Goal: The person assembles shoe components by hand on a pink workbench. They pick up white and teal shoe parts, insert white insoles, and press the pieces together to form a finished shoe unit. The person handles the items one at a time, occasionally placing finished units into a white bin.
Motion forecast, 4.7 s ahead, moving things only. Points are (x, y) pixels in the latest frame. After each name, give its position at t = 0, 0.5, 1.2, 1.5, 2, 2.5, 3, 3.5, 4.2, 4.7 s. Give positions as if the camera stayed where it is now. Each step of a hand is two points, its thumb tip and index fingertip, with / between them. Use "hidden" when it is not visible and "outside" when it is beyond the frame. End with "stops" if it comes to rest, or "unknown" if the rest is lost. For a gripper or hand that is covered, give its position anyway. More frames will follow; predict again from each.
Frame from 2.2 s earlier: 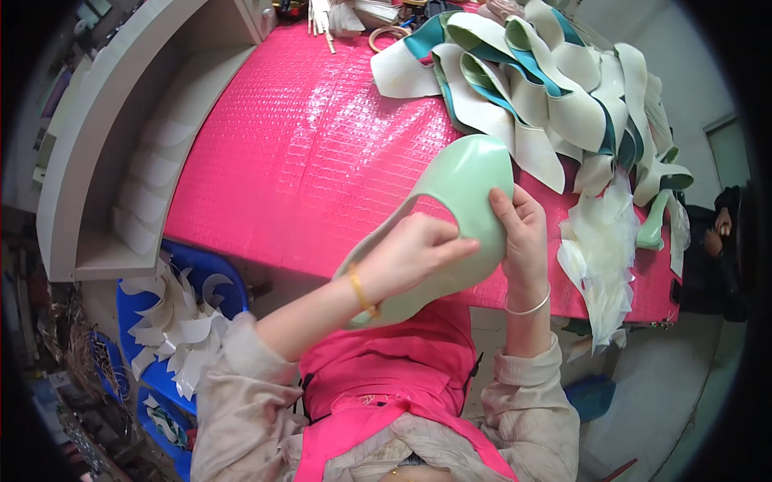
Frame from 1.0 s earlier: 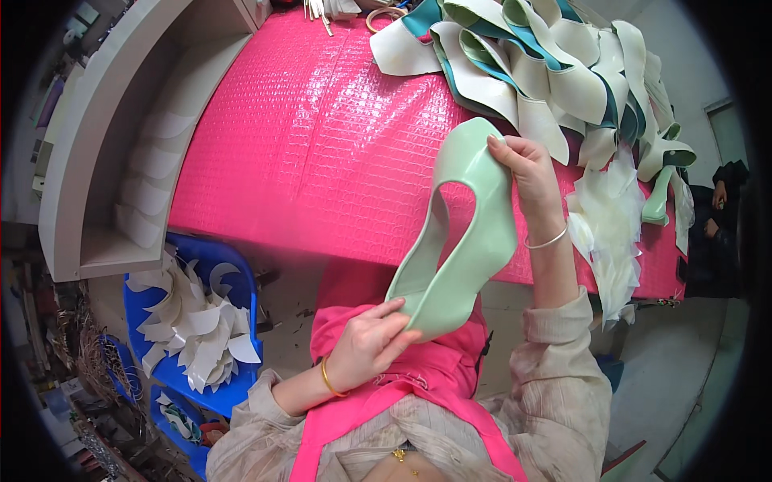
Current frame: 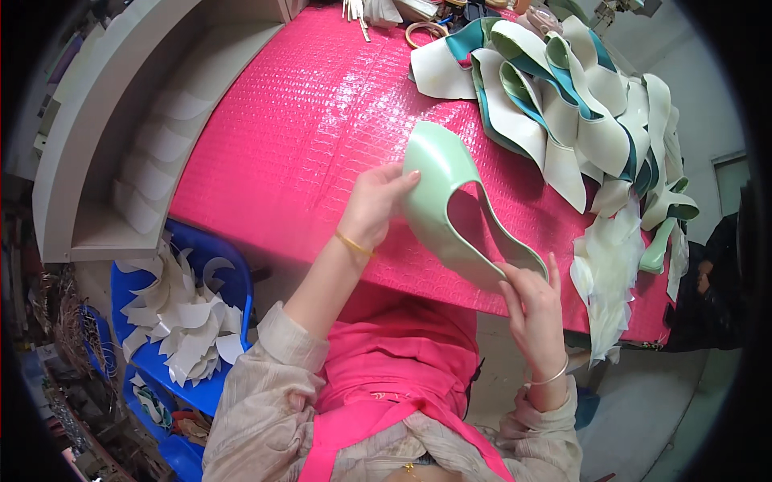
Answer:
mint green shoe upper: (444, 199) (449, 205) (470, 207) (471, 205) (420, 223) (430, 194) (419, 226) (692, 273) (656, 289) (670, 293)
left hand: (415, 169)/(422, 166) (434, 188)/(447, 194) (452, 185)/(463, 192) (459, 190)/(469, 194) (411, 154)/(419, 167) (404, 208)/(408, 183) (390, 200)/(406, 188) (384, 241)/(391, 205) (386, 191)/(388, 159) (454, 112)/(463, 103)
right hand: (502, 287)/(503, 264) (452, 256)/(463, 257) (463, 259)/(474, 270) (460, 247)/(474, 267) (446, 341)/(451, 335) (504, 290)/(531, 250) (502, 319)/(504, 313) (675, 263)/(675, 269) (673, 251)/(672, 255) (541, 23)/(532, 19)

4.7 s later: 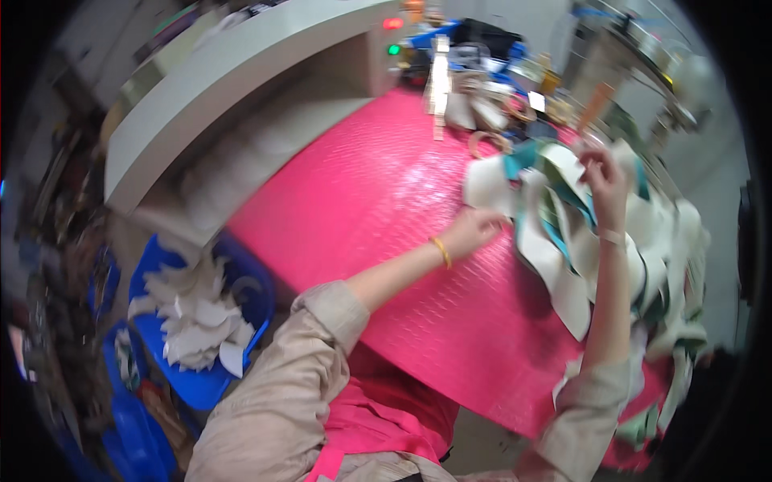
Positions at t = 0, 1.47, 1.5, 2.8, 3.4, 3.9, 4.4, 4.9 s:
white curved stiffener strip: hidden (309, 262) (316, 249) (330, 122) (320, 128) (296, 127) (291, 120) (291, 120)
left hand: (495, 230)/(505, 223) (315, 311)/(306, 275) (321, 299)/(311, 263) (309, 134)/(309, 131) (309, 135)/(311, 133) (309, 135)/(307, 123) (184, 298)/(190, 298) (229, 267)/(223, 268)
right hand: (589, 160)/(583, 155) (313, 206)/(309, 201) (325, 187)/(323, 182) (299, 88)/(299, 87) (419, 70)/(410, 86) (335, 127)/(335, 123) (348, 233)/(342, 225) (364, 292)/(354, 277)

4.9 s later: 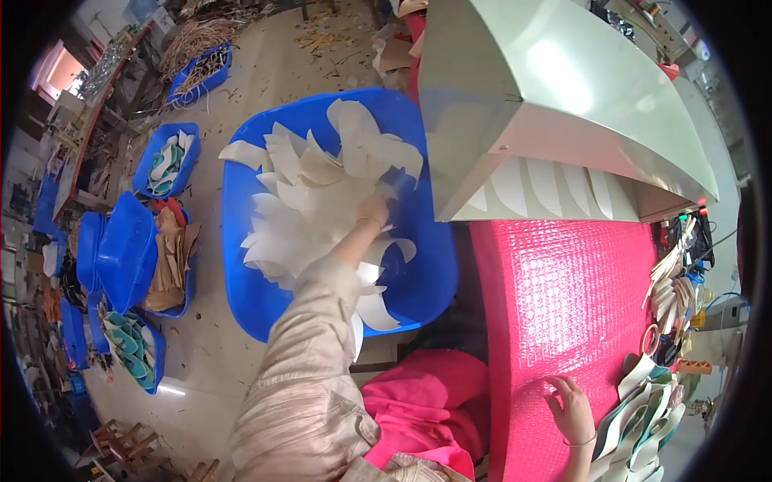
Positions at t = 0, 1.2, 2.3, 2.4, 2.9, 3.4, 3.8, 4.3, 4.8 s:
white curved stiffener strip: hidden (340, 315) (585, 414) (590, 410) (596, 379) (596, 374) (613, 433) (670, 313) (613, 186)
white curved stiffener strip: hidden (276, 184) (542, 392) (544, 400) (574, 366) (566, 373) (525, 380) (500, 341) (486, 340)
left hand: (390, 199)/(380, 192) (241, 169)/(250, 172) (533, 405)/(535, 393) (541, 417)/(549, 398) (549, 397)/(563, 373) (549, 391)/(568, 365) (496, 368)/(511, 365) (465, 398)/(472, 377) (460, 396)/(468, 375)
right hand: (548, 398)/(551, 380) (372, 320)/(362, 315) (581, 392)/(594, 369) (580, 393)/(596, 371) (577, 380)/(581, 375) (576, 374)/(577, 374) (619, 429)/(613, 428) (665, 306)/(664, 289) (612, 162)/(609, 152)

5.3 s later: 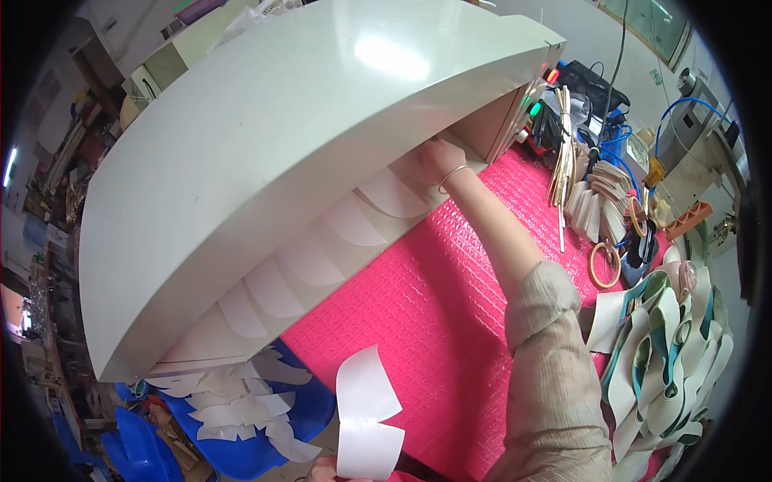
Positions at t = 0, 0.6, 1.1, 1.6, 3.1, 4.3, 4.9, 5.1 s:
white curved stiffener strip: (392, 194) (392, 194) (373, 181) (431, 180) (400, 196) stops
white curved stiffener strip: (416, 171) (422, 162) (422, 162) hidden (427, 176) (409, 151) stops
white curved stiffener strip: (368, 416) (423, 378) (527, 304) (469, 169) (448, 144) (435, 129) stops
left hand: (367, 481)/(370, 466) (426, 445)/(425, 433) (422, 189)/(411, 165) (409, 150)/(402, 147) (405, 150)/(402, 122) (666, 335)/(692, 301) (652, 329)/(666, 316) (657, 332)/(657, 331)
right hand: (414, 158)/(414, 146) (464, 256)/(474, 299) (526, 284)/(523, 279) (459, 130)/(452, 115) (453, 179)/(444, 166) (667, 323)/(670, 325) (708, 332)/(703, 333) (663, 315)/(673, 316)

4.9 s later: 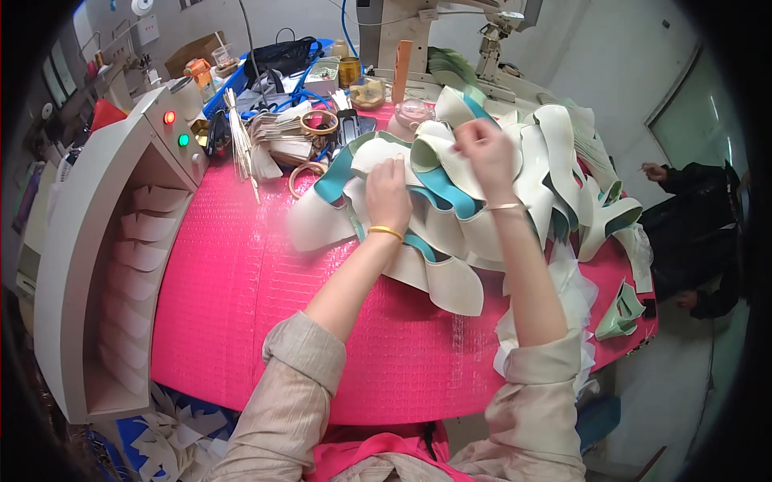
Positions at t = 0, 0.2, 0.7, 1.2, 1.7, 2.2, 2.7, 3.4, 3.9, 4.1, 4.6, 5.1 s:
white and teal shoe upper: (464, 193) (485, 199) (496, 182) (533, 172) (529, 320) (488, 382) (389, 400) (333, 351) (358, 354) stops
left hand: (398, 183)/(401, 162) (405, 181)/(406, 181) (419, 181)/(425, 172) (445, 204)/(457, 177) (413, 299)/(437, 381) (423, 358)/(449, 361) (334, 377)/(345, 327) (315, 336)/(315, 317) (488, 357)/(508, 343) (526, 359)/(541, 339) (511, 388)/(524, 374) (509, 349)/(515, 330)
right hand: (461, 127)/(460, 133) (410, 163)/(428, 153) (472, 157)/(472, 163) (567, 190)/(563, 175) (598, 293)/(588, 265) (532, 368)/(513, 341) outside/(413, 475) (444, 363)/(443, 348) (572, 318)/(571, 312) (569, 315)/(568, 308) (558, 316)/(556, 311) (538, 322)/(537, 320)

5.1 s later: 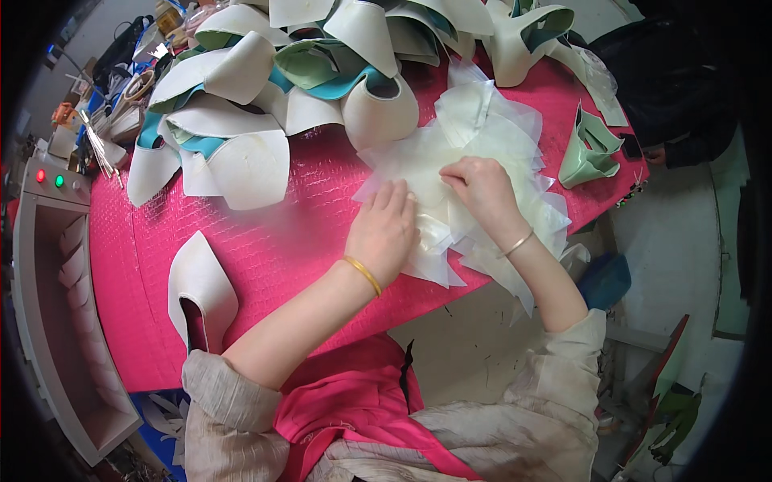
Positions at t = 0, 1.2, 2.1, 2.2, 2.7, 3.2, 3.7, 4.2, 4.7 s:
white and teal shoe upper: (201, 295) (201, 295) (201, 295) (201, 295) (201, 295) (201, 295) (201, 295) (216, 305) (265, 344)
translucent film piece: hidden (445, 192) (440, 190) (441, 188) (469, 186) (503, 190) (407, 311) (249, 287) (318, 296)
left hand: (411, 227)/(410, 198) (417, 233)/(421, 208) (411, 214)/(418, 194) (413, 214)/(419, 194) (440, 204)/(450, 185) (446, 226)/(463, 197) (384, 290)/(368, 236) (196, 274)/(201, 266) (245, 341)/(251, 318)
right hand: (449, 178)/(447, 175) (452, 203)/(452, 201) (447, 186)/(446, 171) (457, 180)/(456, 169) (489, 191)/(499, 169) (512, 185)/(505, 182) (416, 263)/(423, 213) (251, 264)/(236, 269) (318, 286)/(302, 302)

